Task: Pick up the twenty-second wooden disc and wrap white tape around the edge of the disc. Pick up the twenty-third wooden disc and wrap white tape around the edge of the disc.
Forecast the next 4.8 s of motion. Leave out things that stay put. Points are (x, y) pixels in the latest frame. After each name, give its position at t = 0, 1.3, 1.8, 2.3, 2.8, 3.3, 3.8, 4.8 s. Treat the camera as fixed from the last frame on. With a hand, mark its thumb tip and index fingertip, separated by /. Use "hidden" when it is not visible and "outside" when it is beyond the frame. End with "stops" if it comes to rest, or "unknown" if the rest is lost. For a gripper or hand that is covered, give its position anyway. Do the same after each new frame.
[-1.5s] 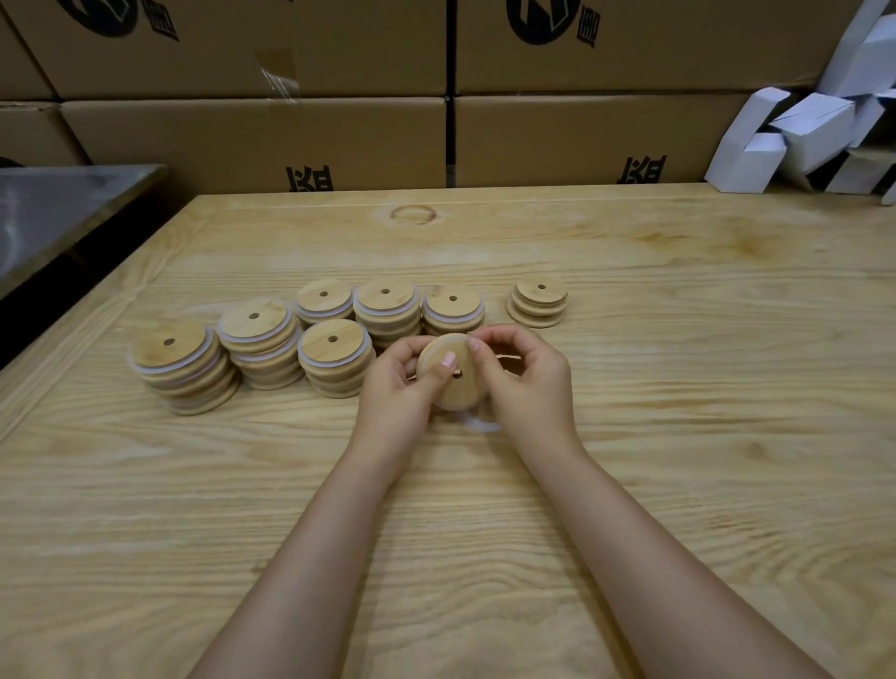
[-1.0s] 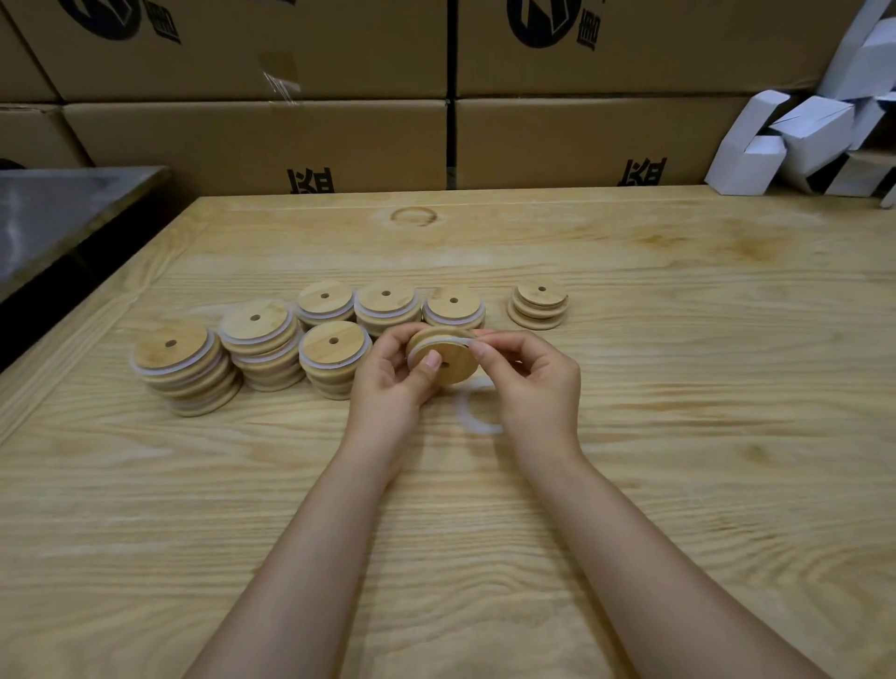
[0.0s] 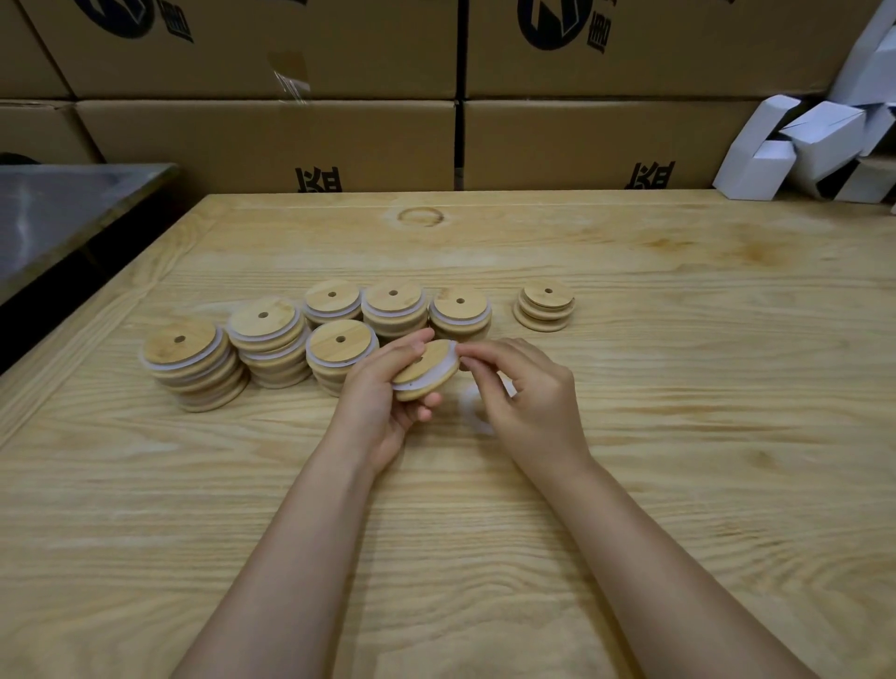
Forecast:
wooden disc with white ring: (424, 370) (415, 386) (410, 384) (421, 379) (435, 361) (478, 316) (454, 292) (456, 294)
wooden disc: (546, 297) (546, 297) (546, 297) (546, 297) (546, 297) (546, 297) (546, 297) (528, 312)
left hand: (423, 347)/(439, 330) (426, 379)/(459, 358) (421, 372)/(449, 352) (428, 358)/(446, 332) (413, 326)/(427, 300) (407, 338)/(426, 325) (401, 346)/(420, 334) (406, 349)/(424, 339)
right hand: (472, 357)/(462, 346) (464, 364)/(448, 361) (458, 366)/(450, 368) (471, 363)/(457, 353) (456, 355)/(448, 322) (508, 308)/(506, 285) (479, 282)/(483, 280) (517, 315)/(535, 304)

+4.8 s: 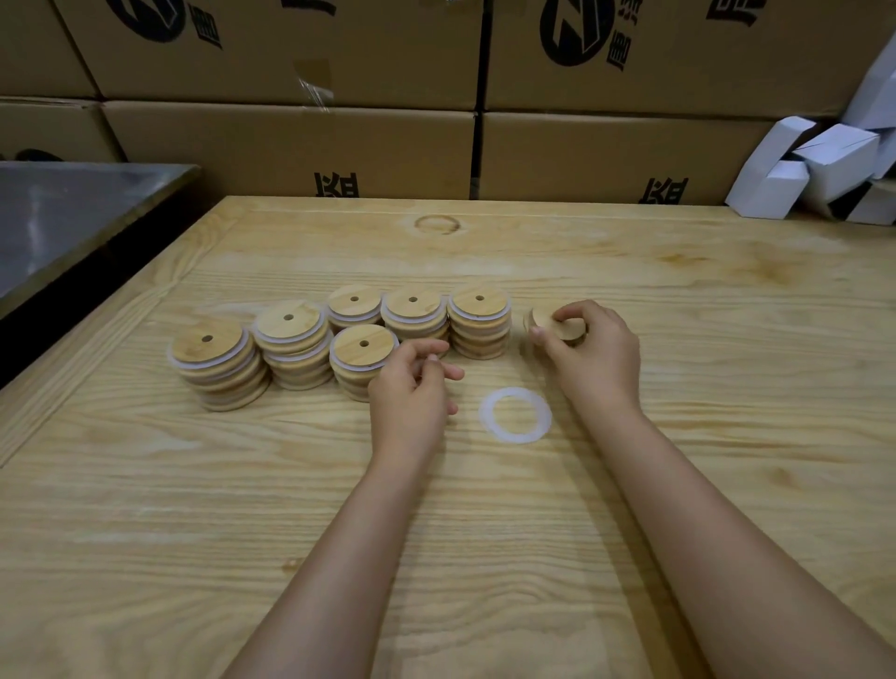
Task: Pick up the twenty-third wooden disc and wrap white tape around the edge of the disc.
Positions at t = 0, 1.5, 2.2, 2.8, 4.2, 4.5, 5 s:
wooden disc: (557, 323) (477, 367) (499, 383) (493, 376) (482, 363) (473, 361) (512, 375)
white tape ring: (515, 414) (493, 386) (489, 383) (485, 379) (469, 367) (460, 363) (495, 380)
left hand: (428, 355)/(447, 346) (458, 361)/(460, 339) (475, 356)/(467, 358) (458, 355)/(455, 358) (434, 348)/(434, 350) (421, 344)/(425, 349) (485, 362)/(489, 345)
right hand: (538, 325)/(555, 315) (514, 364)/(509, 364) (506, 355)/(510, 353) (508, 357)/(509, 357) (498, 360)/(501, 365) (491, 361)/(494, 366) (518, 350)/(519, 352)

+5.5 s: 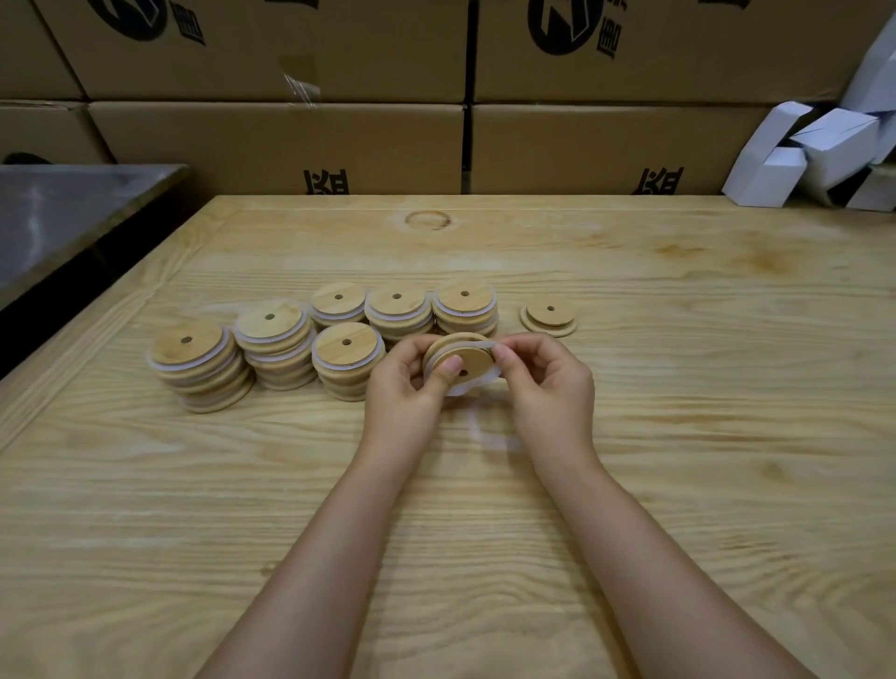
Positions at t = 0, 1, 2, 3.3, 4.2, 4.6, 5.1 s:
wooden disc: (461, 363) (474, 364) (481, 364) (468, 362) (475, 380) (462, 369) (462, 370)
left hand: (457, 358)/(455, 345) (454, 364)/(461, 344) (467, 356)/(475, 345) (450, 365)/(446, 346) (473, 370)/(472, 349) (458, 365)/(457, 339) (453, 362)/(454, 341)
right hand: (494, 346)/(493, 346) (498, 343)/(504, 342) (508, 338)/(510, 339) (495, 344)/(497, 343) (486, 351)/(487, 347) stops

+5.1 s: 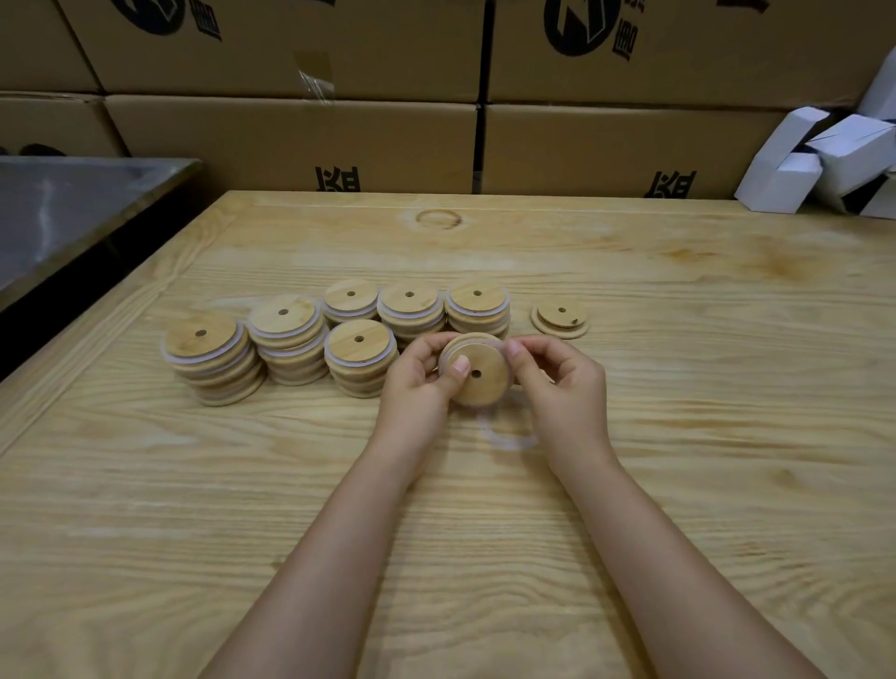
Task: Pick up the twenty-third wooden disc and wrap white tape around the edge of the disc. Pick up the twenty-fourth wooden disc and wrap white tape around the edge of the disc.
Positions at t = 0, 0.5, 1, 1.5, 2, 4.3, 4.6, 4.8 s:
wooden disc: (475, 370) (451, 375) (441, 383) (437, 385) (446, 384) (367, 330) stops
white tape ring: (475, 371) (455, 379) (444, 385) (439, 387) (447, 388) (367, 339) stops
left hand: (466, 361)/(467, 340) (450, 354)/(462, 331) (444, 370)/(474, 356) (445, 375)/(474, 358) (448, 372)/(474, 350) (460, 376)/(480, 375) (461, 358)/(484, 371) (459, 360)/(483, 371)
right hand: (508, 344)/(503, 346) (494, 362)/(480, 356) (509, 378)/(478, 363) (492, 369)/(471, 365) (506, 371)/(478, 356) (412, 284)/(425, 263) (537, 332)/(571, 302) (528, 329)/(563, 322)

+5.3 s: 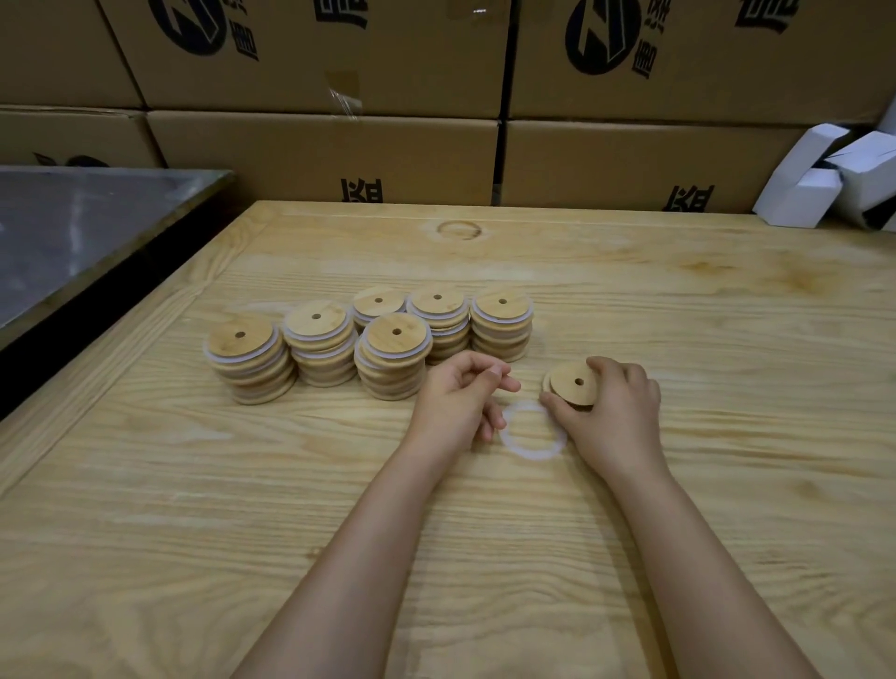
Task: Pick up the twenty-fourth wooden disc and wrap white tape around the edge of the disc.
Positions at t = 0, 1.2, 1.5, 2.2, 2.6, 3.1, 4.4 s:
wooden disc: (573, 385) (490, 359) (497, 362) (509, 376) (511, 381) (510, 379) (519, 384)
white tape ring: (532, 430) (532, 436) (515, 388) (515, 382) (520, 384) (518, 383) (529, 392)
left hand: (495, 370)/(509, 373) (489, 359)/(493, 330) (493, 365)/(492, 339) (501, 362)/(499, 362) (500, 365)/(493, 364) (493, 364)/(488, 365) (497, 378)/(498, 378)
right hand: (544, 392)/(590, 355) (523, 408)/(519, 406) (526, 372)/(525, 369) (530, 366)/(525, 359) (531, 364)/(526, 359) (532, 364)/(526, 359) (543, 367)/(538, 363)

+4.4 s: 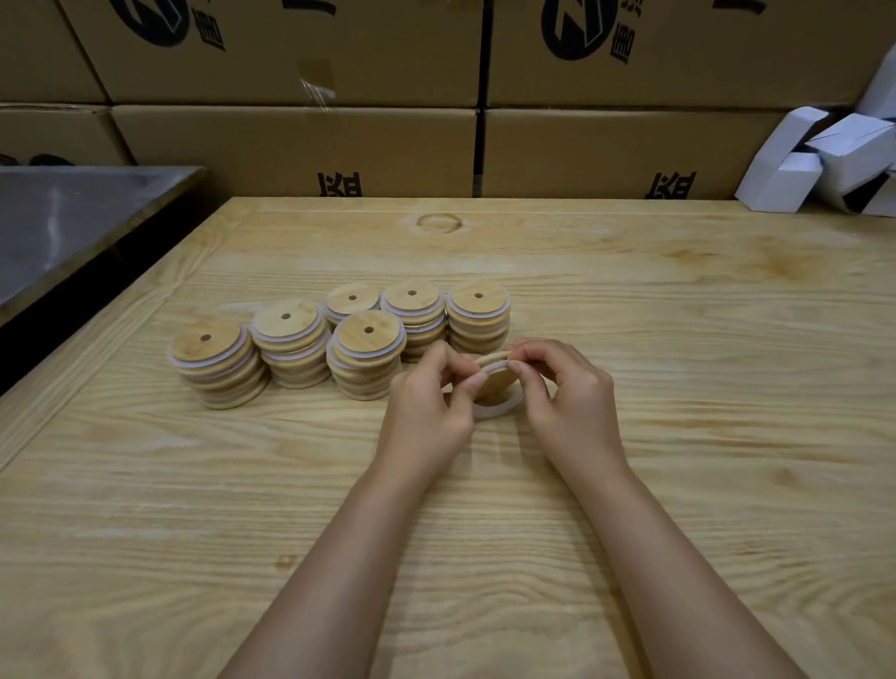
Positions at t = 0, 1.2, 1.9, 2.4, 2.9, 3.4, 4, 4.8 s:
wooden disc: (493, 381) (487, 361) (491, 366) (481, 358) (487, 357) (478, 374) (471, 366) (478, 369)
white tape ring: (494, 391) (488, 366) (491, 371) (483, 362) (489, 359) (479, 378) (473, 370) (481, 374)
left hand: (473, 374)/(473, 375) (456, 356)/(448, 362) (471, 354)/(481, 343) (459, 353)/(464, 336) (461, 349)/(471, 346) (467, 351)/(472, 346) (455, 349)/(464, 343) (463, 352)/(472, 339)
right hand: (519, 362)/(514, 358) (517, 345)/(519, 346) (516, 346)/(519, 346) (515, 344)/(517, 349) (518, 338)/(519, 341) (494, 352)/(500, 351) (499, 351)/(498, 348) (508, 354)/(507, 355)

